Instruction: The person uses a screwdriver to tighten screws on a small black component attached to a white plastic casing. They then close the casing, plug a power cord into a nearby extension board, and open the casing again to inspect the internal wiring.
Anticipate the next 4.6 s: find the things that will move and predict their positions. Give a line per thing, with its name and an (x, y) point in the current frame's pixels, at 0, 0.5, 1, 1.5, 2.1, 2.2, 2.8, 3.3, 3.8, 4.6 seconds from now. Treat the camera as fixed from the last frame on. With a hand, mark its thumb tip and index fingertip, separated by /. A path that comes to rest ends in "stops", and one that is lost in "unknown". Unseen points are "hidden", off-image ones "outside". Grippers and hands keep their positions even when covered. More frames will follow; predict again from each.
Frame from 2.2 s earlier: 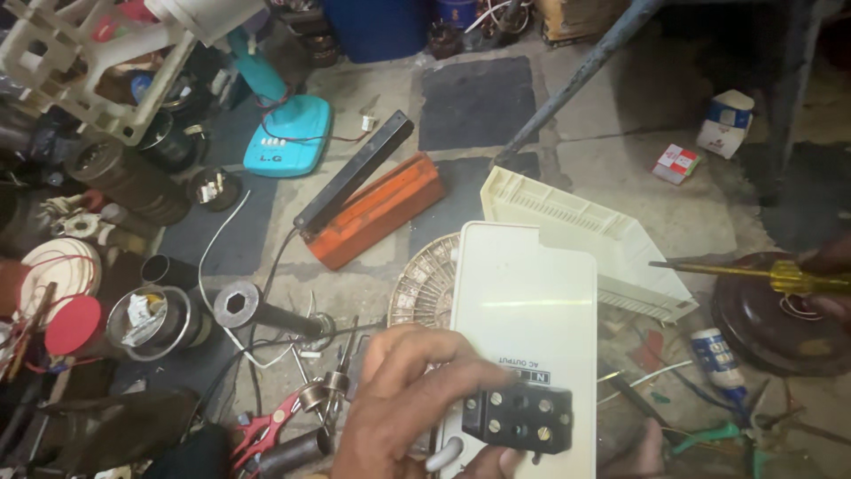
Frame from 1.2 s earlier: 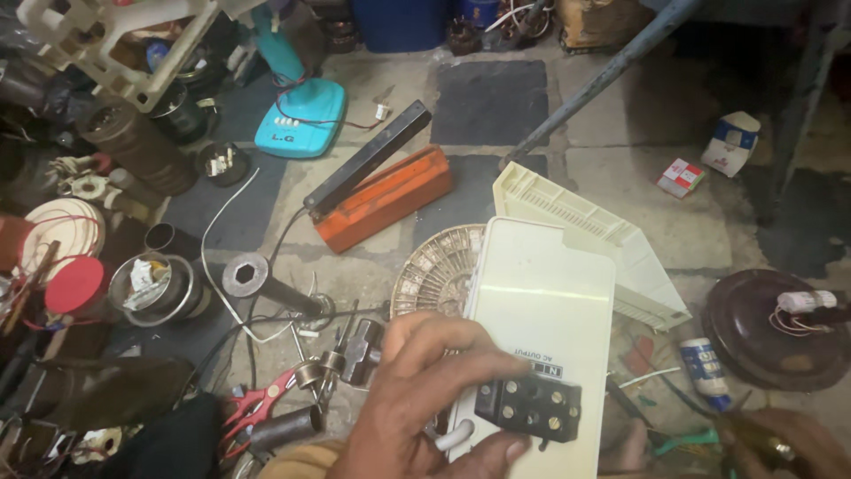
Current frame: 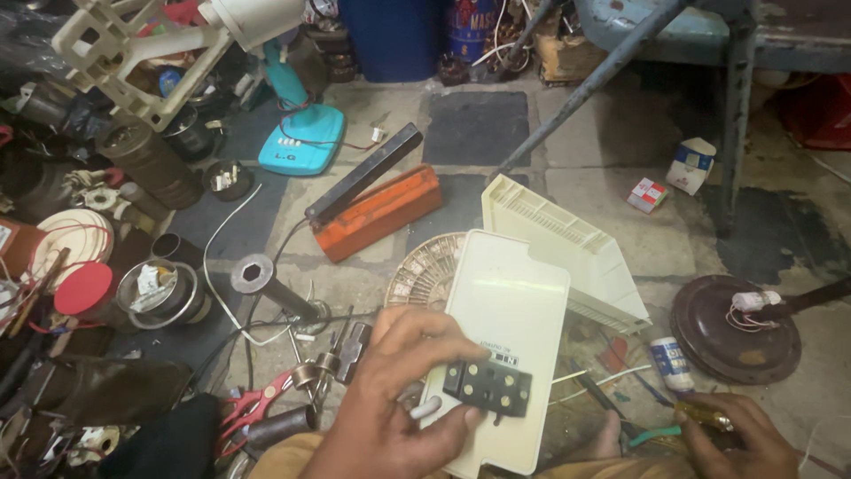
white stabilizer chassis with black terminal block: (503, 346) (505, 368) (503, 370) (480, 368) (482, 369) (483, 369) (481, 374) (478, 377) (477, 370) (483, 347)
yellow-handled screwdriver: (699, 414) (707, 410) (706, 409) (694, 408) (695, 407) (696, 407) (695, 409) (697, 408) (667, 420) (559, 413)
left hand: (472, 421)/(480, 364) (470, 447)/(479, 385) (436, 453)/(474, 381) (421, 443)/(455, 375) (443, 442)/(460, 377) (448, 442)/(462, 377) (407, 434)/(456, 376) (406, 432)/(455, 378) (408, 415)/(452, 374) (448, 460)/(428, 430)
right hand: (682, 418)/(691, 396) (690, 415)/(699, 395) (688, 412)/(697, 394) (677, 409)/(689, 392) (678, 412)/(688, 390) (678, 411)/(688, 389) (680, 412)/(689, 398) (679, 411)/(689, 393) (633, 423)/(644, 373) (505, 435)/(513, 349)

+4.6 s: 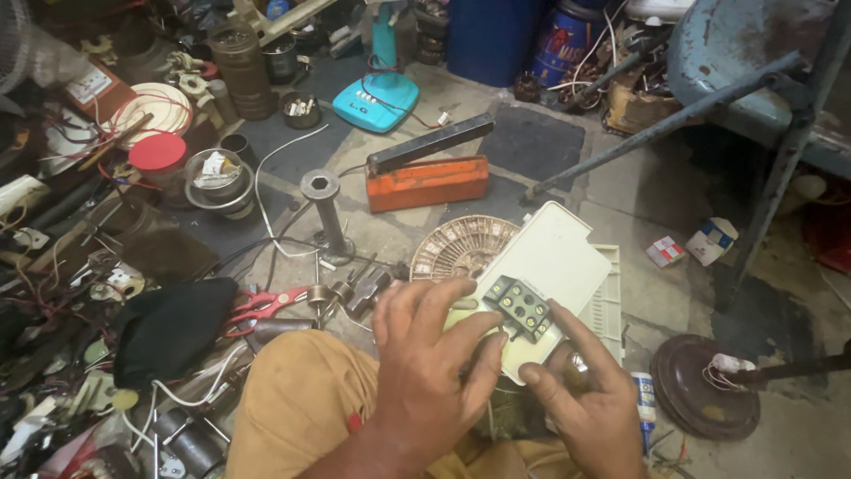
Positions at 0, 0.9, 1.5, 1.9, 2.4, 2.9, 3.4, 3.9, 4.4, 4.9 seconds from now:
white stabilizer chassis with black terminal block: (540, 286) (529, 288) (518, 289) (535, 302) (568, 287) (554, 267) (543, 263) (506, 268) (459, 245) (431, 252)
cream vented plastic cover: (605, 306) (605, 306) (605, 306) (605, 306) (605, 306) (605, 306) (605, 306) (689, 319) (733, 276) (634, 175)
yellow-handled screwdriver: (574, 366) (574, 364) (575, 352) (606, 381) (584, 376) (650, 372) (579, 406) (616, 392) (657, 331) (618, 213)
left hand: (498, 348)/(494, 318) (492, 347)/(478, 328) (452, 336)/(443, 297) (486, 360)/(477, 318) (560, 336)/(551, 267) (549, 300)/(537, 246) (545, 279)/(519, 247) (472, 236)/(455, 207) (415, 171)/(410, 160) (349, 192)/(355, 199)
right hand: (523, 370)/(550, 308) (526, 367)/(552, 309) (531, 353)/(554, 306) (577, 372)/(598, 333) (565, 374)/(587, 326) (637, 367)/(642, 360) (549, 406)/(571, 387) (615, 395)/(625, 374) (665, 352)/(671, 317) (661, 213)/(648, 201)

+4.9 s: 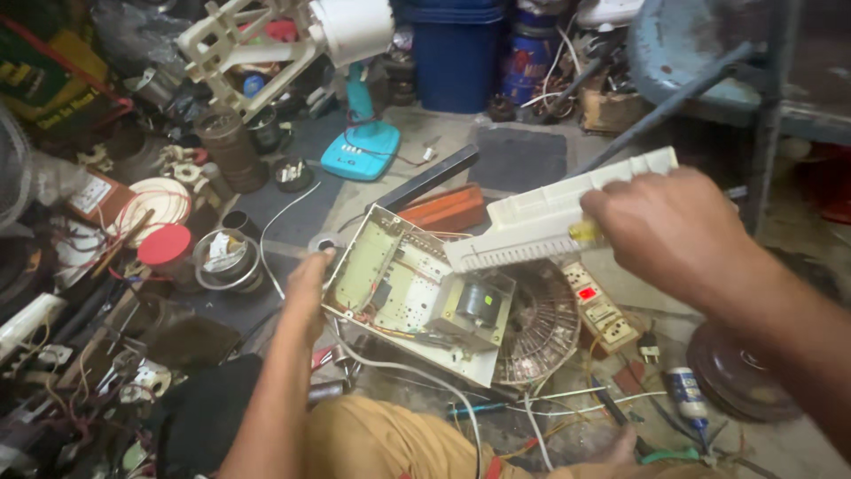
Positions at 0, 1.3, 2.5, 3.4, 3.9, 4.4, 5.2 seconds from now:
white stabilizer chassis with black terminal block: (419, 295) (455, 331) (370, 302) (375, 308) (369, 314) (375, 327) (444, 366)
cream vented plastic cover: (558, 216) (411, 253) (279, 271) (432, 299) (391, 309) (395, 288) (435, 300)
yellow-handled screwdriver: (582, 233) (442, 151) (524, 188) (561, 242) (587, 280) hidden hidden
left hand: (327, 253)/(337, 258) (361, 323)/(376, 314) (389, 328)/(382, 314) (356, 324)/(354, 301) (341, 323)/(350, 299) (334, 320)/(356, 297) (351, 334)/(353, 300)
right hand: (623, 226)/(609, 216) (440, 204)/(498, 148) (511, 201)/(518, 199) (593, 276)/(568, 276) (578, 260)/(543, 271) (574, 272)/(557, 269) (541, 261)/(547, 281)

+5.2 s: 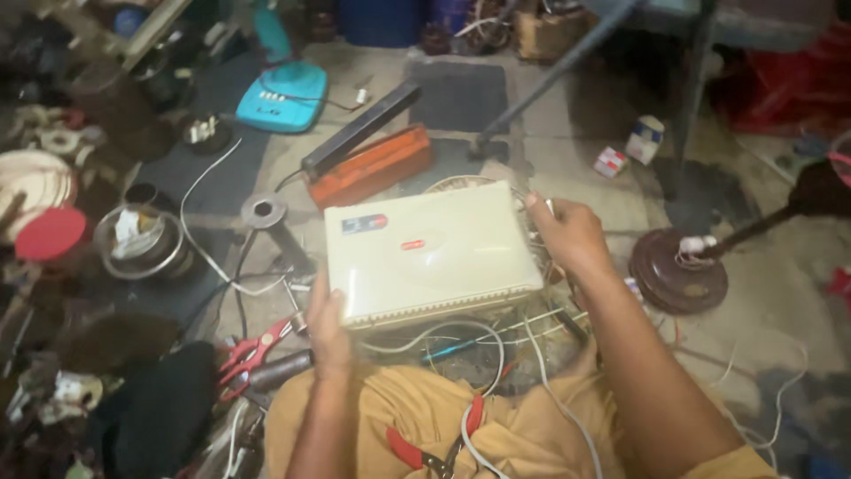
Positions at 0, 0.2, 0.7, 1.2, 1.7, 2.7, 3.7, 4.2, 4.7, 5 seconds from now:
white stabilizer chassis with black terminal block: (439, 319) (444, 307) (398, 298) (388, 301) (405, 302) (415, 271) (439, 277) stops
cream vented plastic cover: (432, 255) (436, 241) (426, 234) (424, 238) (421, 240) (422, 212) (439, 219) stops
left hand: (338, 294)/(336, 258) (348, 281)/(345, 247) (324, 254)/(333, 242) (318, 265)/(322, 242) (328, 272)/(328, 242) (330, 209)/(337, 192) (344, 235)/(354, 214) (355, 236)/(355, 216) (351, 234)/(354, 212) (349, 228)/(344, 204)
right hand: (536, 205)/(540, 226) (560, 227)/(565, 249) (497, 286)/(523, 256) (499, 286)/(515, 258) (507, 289)/(522, 260) (493, 284)/(515, 278) (505, 279)/(537, 237) (511, 293)/(530, 252) (545, 218)/(517, 226) (547, 214)/(523, 224)

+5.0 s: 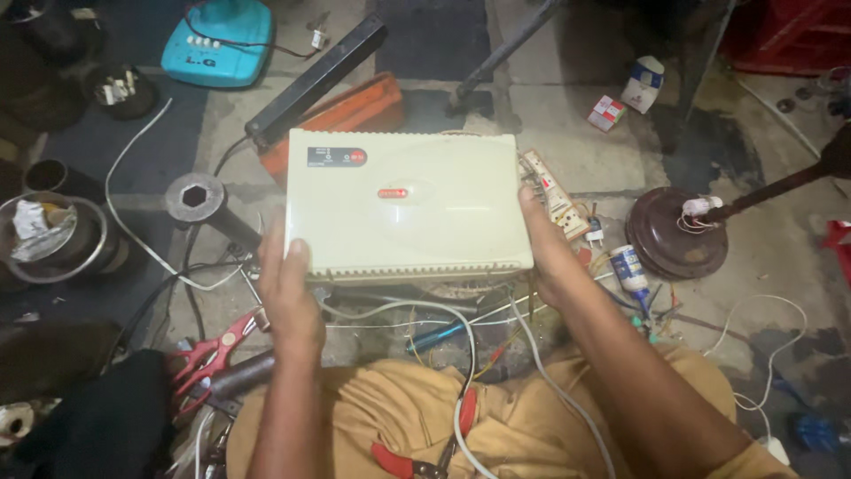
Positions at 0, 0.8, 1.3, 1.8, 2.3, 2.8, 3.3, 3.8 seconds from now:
cream vented plastic cover: (406, 204) (402, 198) (403, 207) (384, 209) (391, 206) (390, 213) (419, 199) (415, 189)
yellow-handled screwdriver: hidden (537, 303) (585, 262) (635, 220) (630, 215) (524, 168) (553, 169) (582, 199)
grey power cord: (565, 397) (581, 401) (662, 353) (653, 338) (650, 336) (569, 290) (554, 300) (583, 331)
left hand: (298, 244)/(286, 212) (299, 221)/(306, 205) (292, 225)/(303, 213) (262, 227)/(284, 210) (282, 233)/(276, 214) (279, 233)/(274, 214) (297, 199)/(310, 173) (297, 178)/(302, 155)
right hand: (526, 189)/(496, 198) (518, 307)/(522, 296) (650, 224)/(657, 222) (612, 216)/(614, 208) (610, 211)/(606, 200) (513, 158)/(510, 160) (536, 159)/(534, 165) (564, 192)/(565, 191)

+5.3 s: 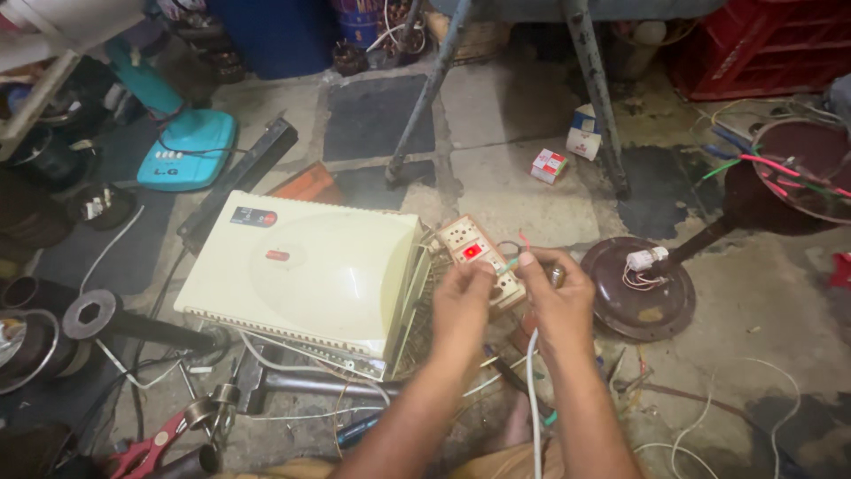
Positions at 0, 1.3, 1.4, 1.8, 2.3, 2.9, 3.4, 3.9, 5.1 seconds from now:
yellow-handled screwdriver: (556, 273) (549, 290) (554, 292) (554, 294) (552, 299) (544, 290) (543, 296) (542, 292) (536, 297)
grey power cord: (532, 386) (584, 418) (582, 419) (585, 422) (586, 421) (582, 422) (586, 421) stops
left hand: (490, 267)/(493, 265) (501, 323)/(500, 315) (500, 312)/(496, 304) (518, 313)/(515, 315) (503, 307)/(497, 301) (474, 358)/(473, 335) (493, 345)/(483, 313) (491, 348)/(477, 327) (473, 404)/(464, 359)
right hand: (526, 256)/(525, 253) (528, 294)/(536, 287) (532, 295)/(537, 288) (532, 303)/(535, 298) (526, 306)/(525, 301) (521, 297)/(525, 290) (521, 301)/(523, 296) (519, 299)/(520, 288) (516, 304)/(518, 297)

